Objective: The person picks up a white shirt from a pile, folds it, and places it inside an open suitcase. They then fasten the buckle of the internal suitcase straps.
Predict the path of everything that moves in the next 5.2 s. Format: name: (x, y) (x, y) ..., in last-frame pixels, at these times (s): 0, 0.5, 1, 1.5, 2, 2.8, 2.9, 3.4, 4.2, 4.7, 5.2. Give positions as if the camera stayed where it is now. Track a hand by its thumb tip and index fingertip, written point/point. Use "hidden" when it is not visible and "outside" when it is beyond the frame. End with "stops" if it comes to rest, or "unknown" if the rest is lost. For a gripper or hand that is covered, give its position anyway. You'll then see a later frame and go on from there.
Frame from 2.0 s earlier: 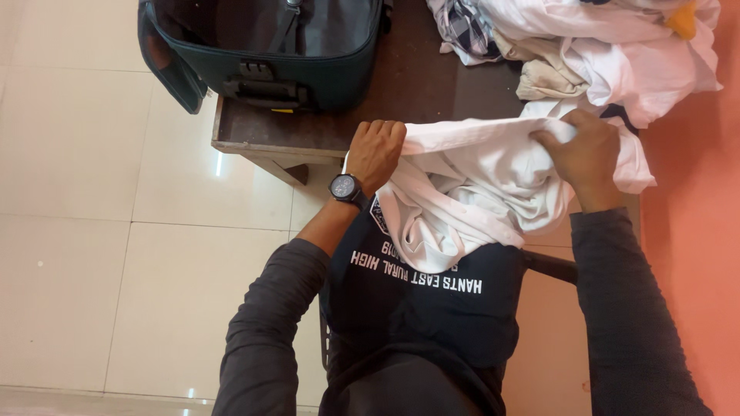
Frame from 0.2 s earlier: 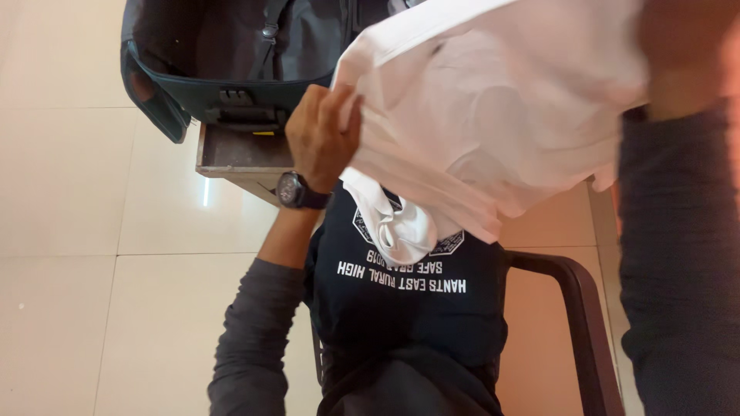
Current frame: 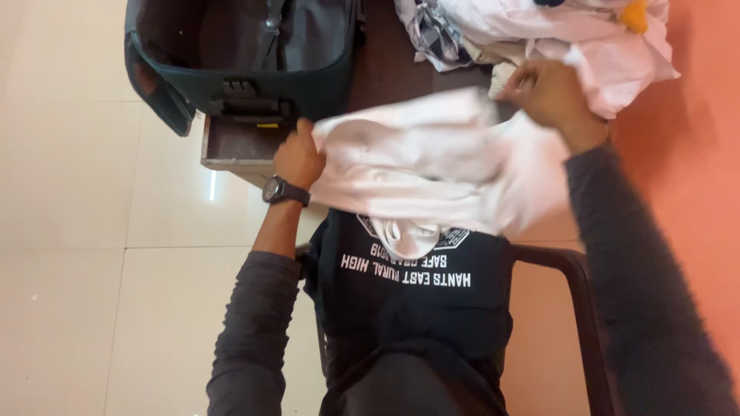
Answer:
white button-up shirt: (434, 168) (429, 174) (420, 168) (431, 132) (446, 131) (445, 125) (442, 121) (439, 139) (452, 153) (459, 153) (459, 153)
left hand: (322, 150)/(308, 127) (360, 163)/(349, 124) (321, 125)/(308, 131) (285, 124)/(262, 110) (392, 163)/(389, 147) (365, 136)/(340, 100) (386, 191)/(390, 153) (333, 140)/(327, 155) (447, 246)/(427, 245) (582, 340)/(579, 346) (386, 107)/(382, 111)
right hand: (499, 98)/(515, 90) (468, 198)/(468, 180) (492, 203)/(497, 163) (485, 206)/(491, 187) (482, 188)/(478, 176) (471, 190)/(485, 130) (460, 194)/(461, 135) (486, 154)/(488, 148) (525, 118)/(525, 130) (605, 42)/(601, 49) (348, 261)/(347, 235)

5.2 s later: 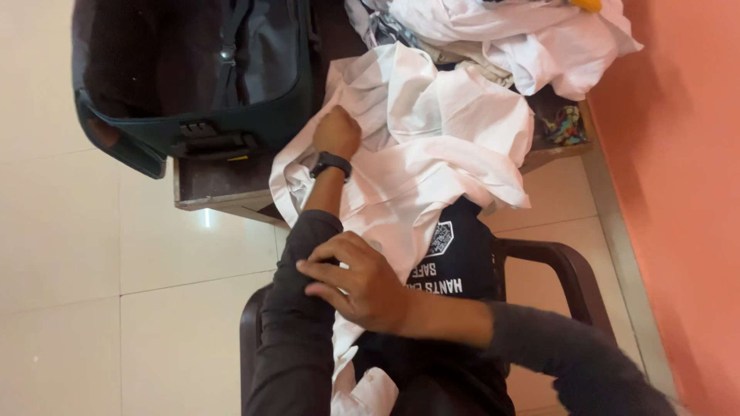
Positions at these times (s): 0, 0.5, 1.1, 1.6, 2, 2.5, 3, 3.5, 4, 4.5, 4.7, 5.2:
white button-up shirt: (405, 173) (392, 185) (396, 185) (380, 196) (371, 196) (361, 184) (369, 189) (371, 195) (360, 193) (375, 191) (376, 199) (372, 192)
left hand: (349, 116)/(346, 121) (369, 183)/(363, 155) (300, 151)/(280, 143) (225, 172)/(219, 171) (285, 166)/(279, 157) (219, 151)/(221, 145) (273, 170)/(231, 154) (253, 143)/(260, 145) (246, 128)/(225, 116) (311, 152)/(304, 154) (347, 197)/(342, 187) (267, 181)/(269, 174)
right hand: (308, 294)/(301, 268) (391, 178)/(391, 160) (455, 100)/(468, 72) (504, 173)/(509, 166) (428, 135)/(440, 116) (491, 35)/(492, 41) (449, 134)/(447, 108) (488, 96)/(493, 92) (456, 132)/(464, 128) (431, 184)/(436, 172) (450, 213)/(455, 203) (468, 181)/(467, 175)

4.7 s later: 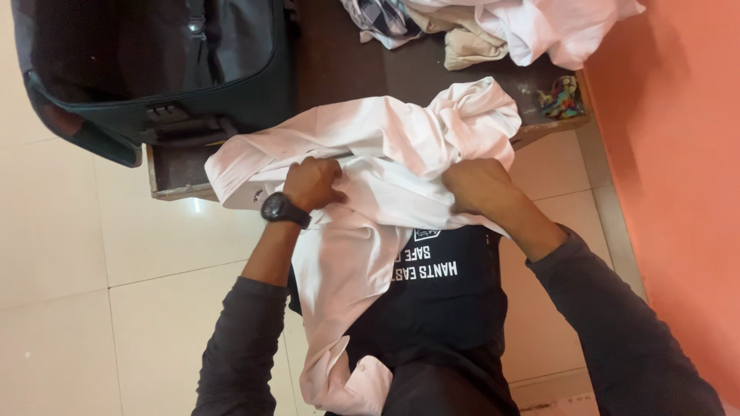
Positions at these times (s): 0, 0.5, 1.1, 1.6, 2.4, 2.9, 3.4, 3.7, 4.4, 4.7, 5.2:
white button-up shirt: (370, 194) (363, 187) (378, 209) (375, 175) (389, 195) (383, 190) (376, 190) stops
left hand: (340, 186)/(334, 175) (255, 171)/(257, 163) (407, 186)/(404, 190) (418, 220)/(418, 212) (397, 175)/(400, 169) (391, 167)/(398, 170) (384, 159)/(386, 170) (378, 150)/(380, 168) (364, 179)/(377, 164) (364, 177)/(369, 165) (360, 171)/(359, 170)
right hand: (448, 200)/(453, 190) (466, 165)/(465, 159) (473, 135)/(476, 134) (460, 126)/(453, 123) (452, 135)/(444, 126) (456, 120)/(457, 110) (431, 163)/(427, 149) (443, 156)/(434, 145) (479, 136)/(469, 130) (463, 137)/(463, 138) (486, 101)/(488, 100)

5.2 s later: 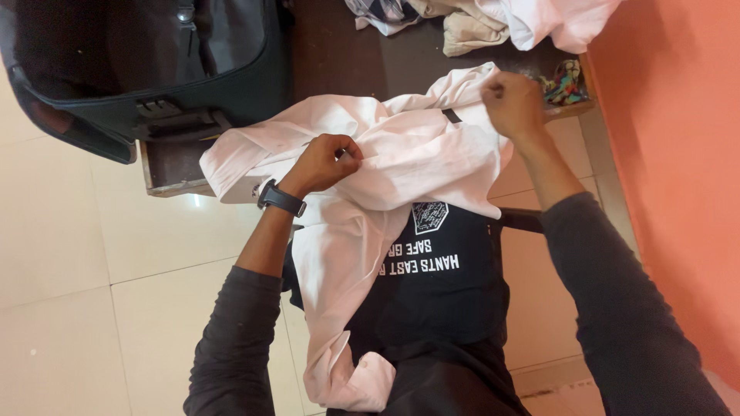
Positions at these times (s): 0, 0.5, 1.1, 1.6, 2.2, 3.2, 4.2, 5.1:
white button-up shirt: (368, 185) (367, 184) (370, 182) (364, 179) (362, 183) (369, 193) (379, 193) (381, 192)
left hand: (355, 163)/(354, 163) (355, 151)/(355, 153) (354, 154)/(354, 154) (342, 146)/(340, 148) (348, 138)/(348, 126) (365, 144)/(361, 143) (375, 164)/(374, 158) (377, 159)/(381, 155)
right hand: (483, 89)/(486, 87) (459, 89)/(463, 93) (468, 120)/(460, 109) (494, 133)/(492, 112) (407, 144)/(404, 120) (389, 156)/(405, 147) (404, 129)/(412, 127) (396, 134)/(392, 135)

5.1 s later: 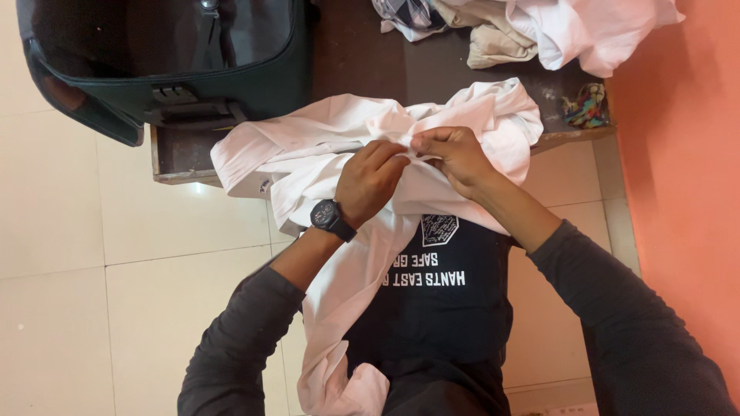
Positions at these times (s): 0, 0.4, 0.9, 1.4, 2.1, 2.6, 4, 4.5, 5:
left hand: (400, 165)/(405, 161) (397, 164)/(405, 160) (400, 159)/(397, 143) (402, 152)/(396, 147) (393, 140)/(397, 131) (397, 129)/(394, 121) (394, 132)/(391, 127) (390, 132)/(390, 130) (396, 133)/(405, 103)
right hand: (419, 141)/(414, 142) (412, 156)/(408, 147) (403, 152)/(405, 150) (410, 143)/(409, 141) (405, 133)/(404, 132) (405, 124)/(403, 126) (401, 122)/(402, 121) (397, 132)/(398, 129) (401, 131)/(404, 129)

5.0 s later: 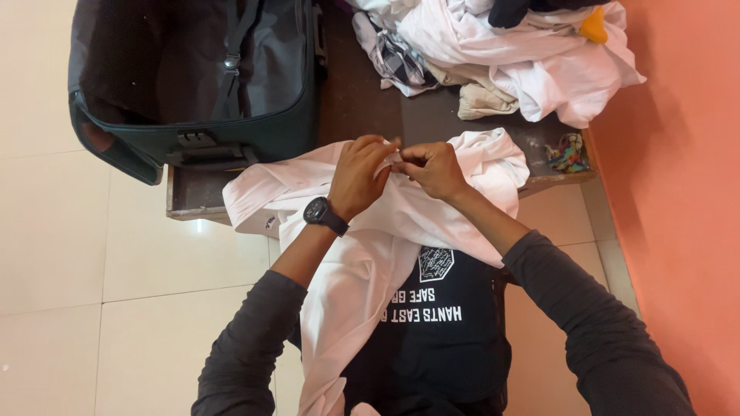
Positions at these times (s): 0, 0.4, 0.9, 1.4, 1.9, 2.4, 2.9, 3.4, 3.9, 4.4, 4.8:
left hand: (391, 167)/(399, 140) (391, 168)/(385, 162) (391, 166)/(384, 164) (393, 163)/(386, 163) (380, 188)/(379, 190) (390, 175)/(383, 174) (384, 162)/(388, 167) (390, 175)/(389, 170) (380, 164)/(365, 150) (378, 157)/(372, 155) (383, 163)/(377, 160)
right hand: (396, 165)/(398, 163) (403, 160)/(400, 152) (402, 159)/(403, 153) (402, 166)/(396, 156) (455, 179)/(451, 176) (421, 161)/(420, 153) (420, 143)/(415, 148) (416, 145)/(413, 147) (417, 139)/(416, 139) (428, 146)/(430, 139) (403, 162)/(404, 157)

